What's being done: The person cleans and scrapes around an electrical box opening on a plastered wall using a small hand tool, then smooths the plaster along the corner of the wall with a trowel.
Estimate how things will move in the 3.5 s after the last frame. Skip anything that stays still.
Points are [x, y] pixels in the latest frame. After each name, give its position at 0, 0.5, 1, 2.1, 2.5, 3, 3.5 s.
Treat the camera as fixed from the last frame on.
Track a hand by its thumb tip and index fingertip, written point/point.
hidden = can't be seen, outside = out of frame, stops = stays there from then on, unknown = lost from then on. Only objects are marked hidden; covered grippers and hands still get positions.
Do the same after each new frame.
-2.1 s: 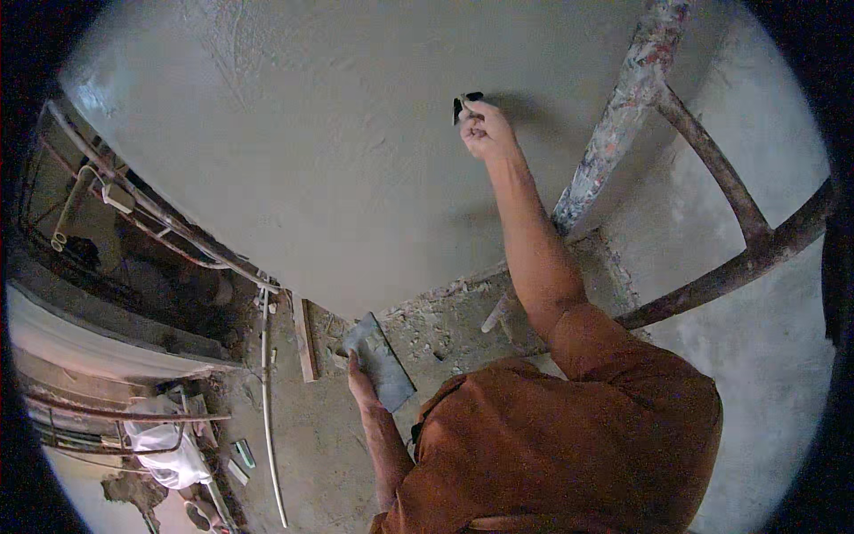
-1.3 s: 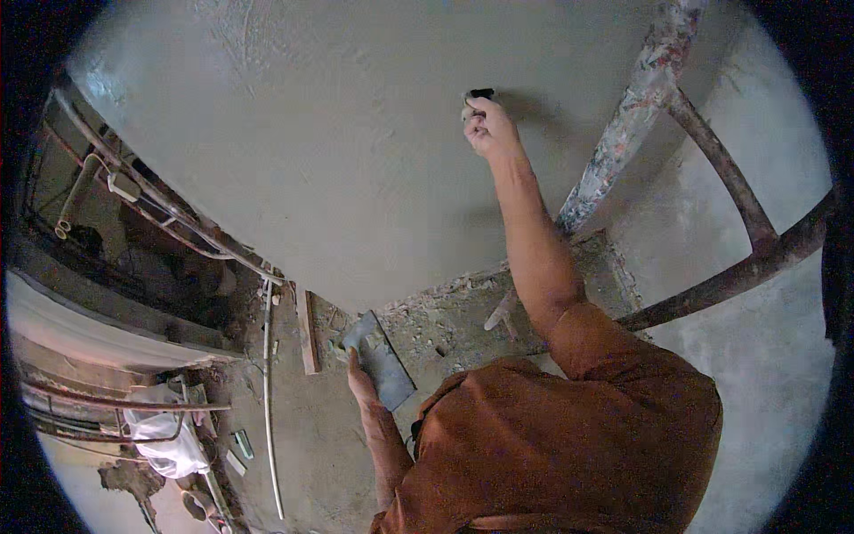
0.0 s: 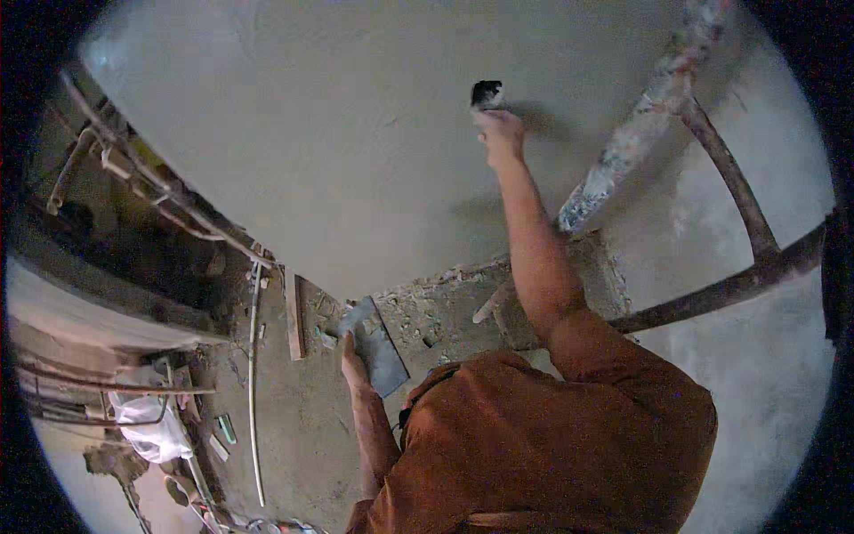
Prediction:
rectangular steel plastering trowel: [375, 347] [386, 342] [382, 316] [362, 339] stops
small thin scraper: [483, 109] [503, 103] [408, 234] [510, 104] [507, 101] [503, 108] [484, 105]
left hand: [348, 329]/[363, 322] [352, 328]/[372, 323] [349, 297]/[365, 286] [330, 323]/[349, 312] [332, 326]/[349, 317] stops
right hand: [482, 118]/[487, 119] [506, 108]/[503, 106] [421, 231]/[419, 222] [513, 111]/[519, 109] [508, 111]/[514, 110] [496, 113]/[502, 111] [491, 110]/[492, 111]

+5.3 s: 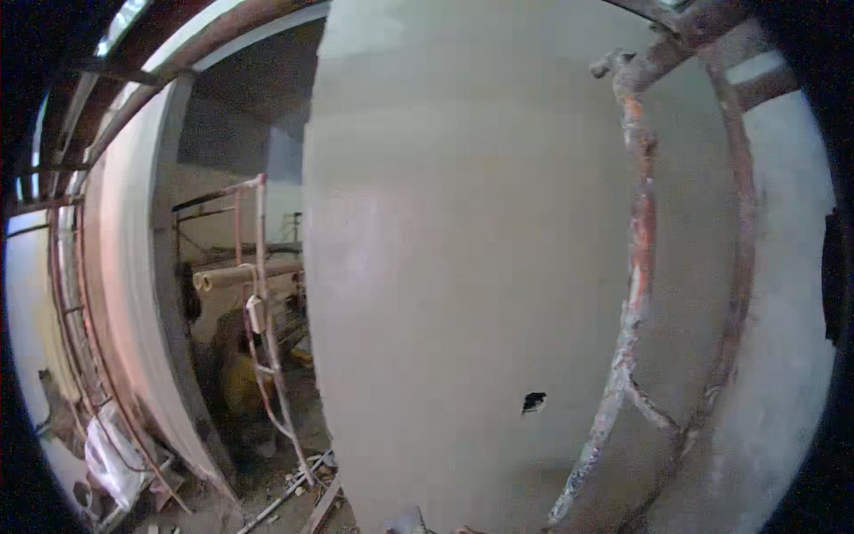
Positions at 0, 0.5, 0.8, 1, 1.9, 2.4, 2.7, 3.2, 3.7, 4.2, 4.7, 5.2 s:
rectangular steel plastering trowel: [407, 522] [394, 528] hidden hidden hidden hidden outside outside outside [648, 502] [666, 514] [657, 530]
left hand: outside/[390, 533] outside outside outside outside outside outside outside outside [626, 516]/[606, 521] outside outside
right hand: outside/[454, 532] outside/[477, 533] outside/[502, 533] outside/[518, 530] outside outside outside outside outside [665, 501]/[657, 497] [676, 517]/[665, 516] outside/[659, 533]

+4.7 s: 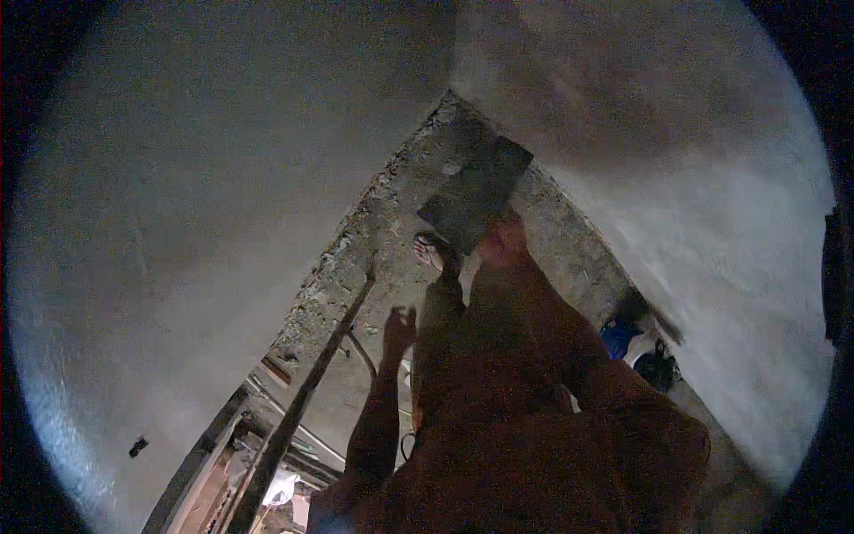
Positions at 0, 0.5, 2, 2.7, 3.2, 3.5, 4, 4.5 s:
rectangular steel plastering trowel: [475, 191] [487, 151] [429, 62] [426, 99] [424, 82] [422, 74] [428, 86] [429, 98]
left hand: [412, 319]/[403, 307] [431, 286]/[418, 278] [392, 202]/[381, 195] stops
right hand: [500, 202]/[475, 189] [500, 168]/[494, 155] [439, 77]/[447, 66] [423, 113]/[435, 91] [424, 94]/[439, 75] [421, 86]/[441, 64] [426, 98]/[440, 81] [425, 113]/[437, 95]

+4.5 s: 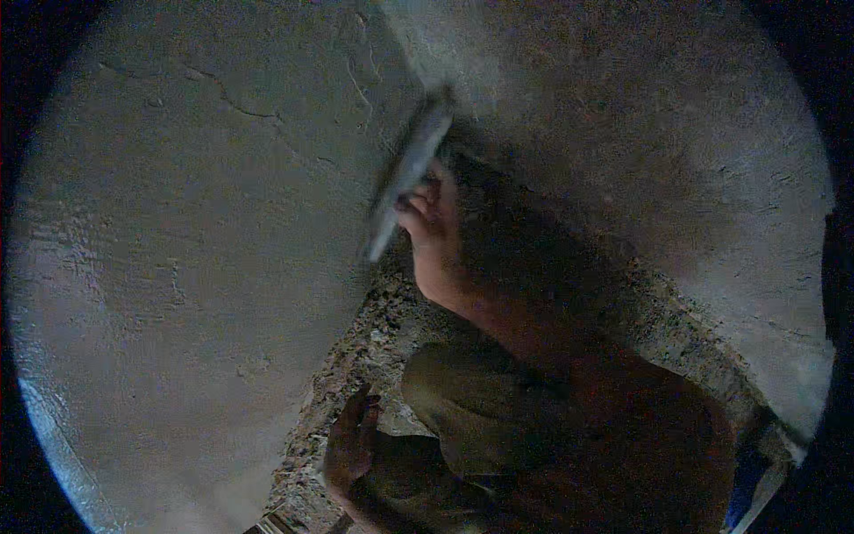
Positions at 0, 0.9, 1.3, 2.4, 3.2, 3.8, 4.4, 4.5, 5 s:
rectangular steel plastering trowel: [407, 174] [375, 119] [426, 192] [430, 190] [412, 175] [344, 105] [416, 188] [396, 169] [433, 190]
right hand: [401, 210]/[426, 164] [365, 163]/[391, 101] [431, 208]/[438, 188] [433, 207]/[442, 188] [405, 208]/[417, 171] [343, 149]/[352, 90] [421, 212]/[430, 187] [400, 211]/[412, 179] [425, 215]/[435, 186]

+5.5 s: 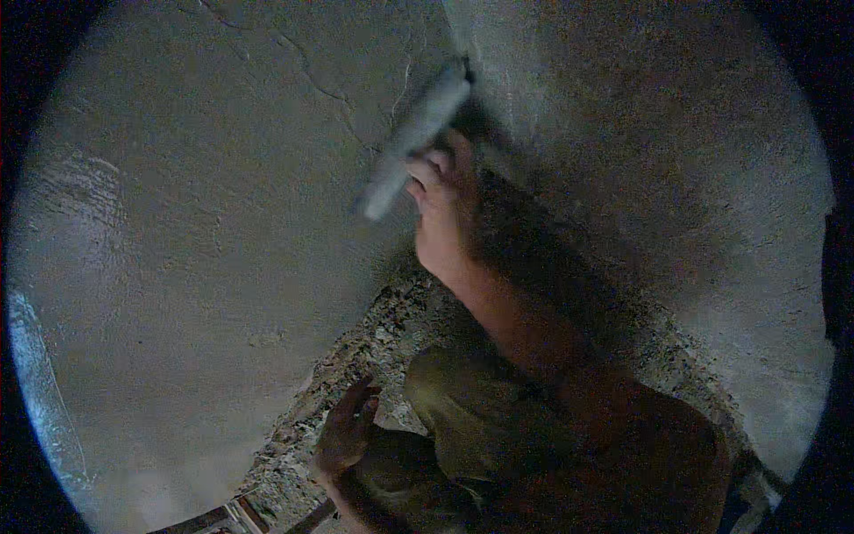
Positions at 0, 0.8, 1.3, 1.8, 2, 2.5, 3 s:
rectangular steel plastering trowel: [415, 138] [429, 209] [410, 151] [446, 142] [451, 135] [399, 305] outside
left hand: [374, 397]/[368, 379] [369, 402]/[365, 380] [375, 401]/[370, 380] [390, 399]/[385, 372] [392, 386]/[380, 365] [402, 398]/[395, 393] [407, 484]/[405, 466]
right hand: [405, 172]/[426, 138] [434, 224]/[443, 209] [403, 196]/[421, 151] [456, 173]/[454, 157] [467, 166]/[466, 150] [425, 323]/[414, 304] outside

